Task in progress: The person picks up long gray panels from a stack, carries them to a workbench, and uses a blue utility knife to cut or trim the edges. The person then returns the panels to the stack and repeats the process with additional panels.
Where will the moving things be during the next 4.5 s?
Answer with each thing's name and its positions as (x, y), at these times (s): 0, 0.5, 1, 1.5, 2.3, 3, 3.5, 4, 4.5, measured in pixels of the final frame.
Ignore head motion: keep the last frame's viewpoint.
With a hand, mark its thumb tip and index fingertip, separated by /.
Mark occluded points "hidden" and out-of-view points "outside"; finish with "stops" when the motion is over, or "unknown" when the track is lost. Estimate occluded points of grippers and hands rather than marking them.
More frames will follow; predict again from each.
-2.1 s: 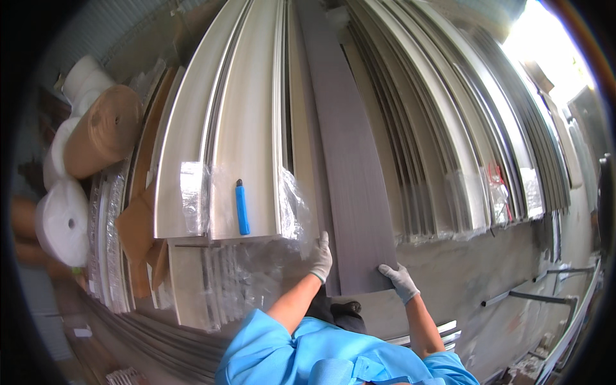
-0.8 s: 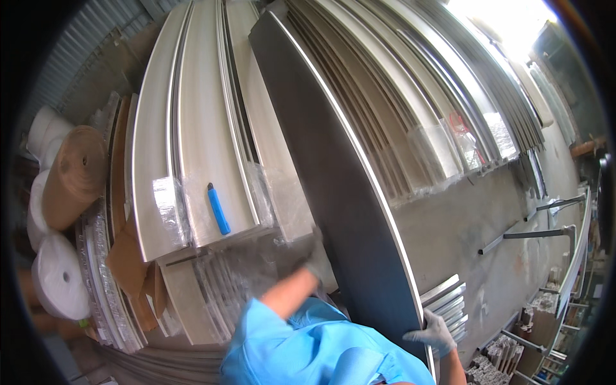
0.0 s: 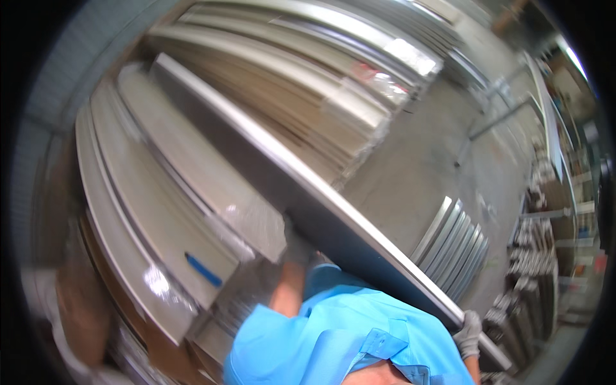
long dark gray panel: (303, 202) (356, 192) (560, 239) hidden hidden (563, 92) (566, 96) (556, 82) (551, 92)
left hand: (285, 212)/(310, 202) (308, 166)/(305, 149) (394, 52)/(393, 32) unknown
right hand: (449, 328)/(463, 319) (454, 315)/(467, 311) (507, 281)/(536, 287) (581, 225)/(600, 226) unknown

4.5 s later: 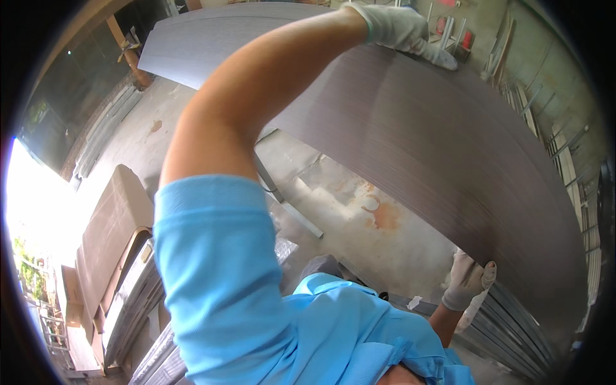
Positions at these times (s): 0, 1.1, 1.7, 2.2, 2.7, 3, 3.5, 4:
long dark gray panel: (414, 140) (350, 106) (423, 167) (412, 174) (433, 191) (467, 205) (465, 167) (465, 167)
left hand: (440, 80)/(413, 54) (363, 76)/(350, 79) (344, 81)/(332, 86) (345, 81)/(328, 83) (354, 94)/(349, 92) (418, 125)/(423, 118) (467, 330)/(476, 327) (465, 347)/(467, 338)
right hand: (489, 265)/(491, 233) (404, 160)/(410, 151) (383, 143)/(379, 141) (356, 163)/(365, 168) (430, 224)/(429, 235) (433, 267)/(431, 277) outside outside

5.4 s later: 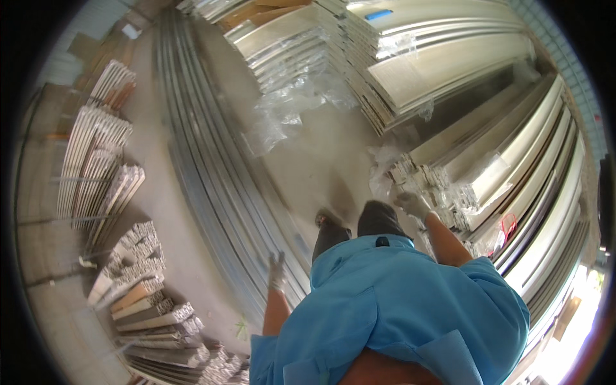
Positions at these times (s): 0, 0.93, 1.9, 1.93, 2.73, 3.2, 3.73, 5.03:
large clear plastic wrap sheet: (281, 119) (281, 119) (320, 125) (322, 126) (343, 158) (342, 147) (341, 145) (468, 121)
clear plastic wrap piece: hidden hidden (293, 81) (293, 81) (293, 81) (316, 58) (311, 79) hidden
left hand: (285, 256)/(274, 253) (262, 136)/(254, 146) (317, 126)/(319, 125) (318, 126)/(322, 126) (302, 127)/(304, 121) (301, 56)/(304, 52) (303, 88)/(304, 85) (308, 80)/(299, 71)
right hand: (394, 205)/(395, 199) (321, 88)/(331, 77) (309, 136)/(320, 132) (312, 136)/(322, 132) (342, 166)/(346, 163) (338, 151)/(347, 150) (330, 143)/(336, 143) (445, 128)/(454, 132)

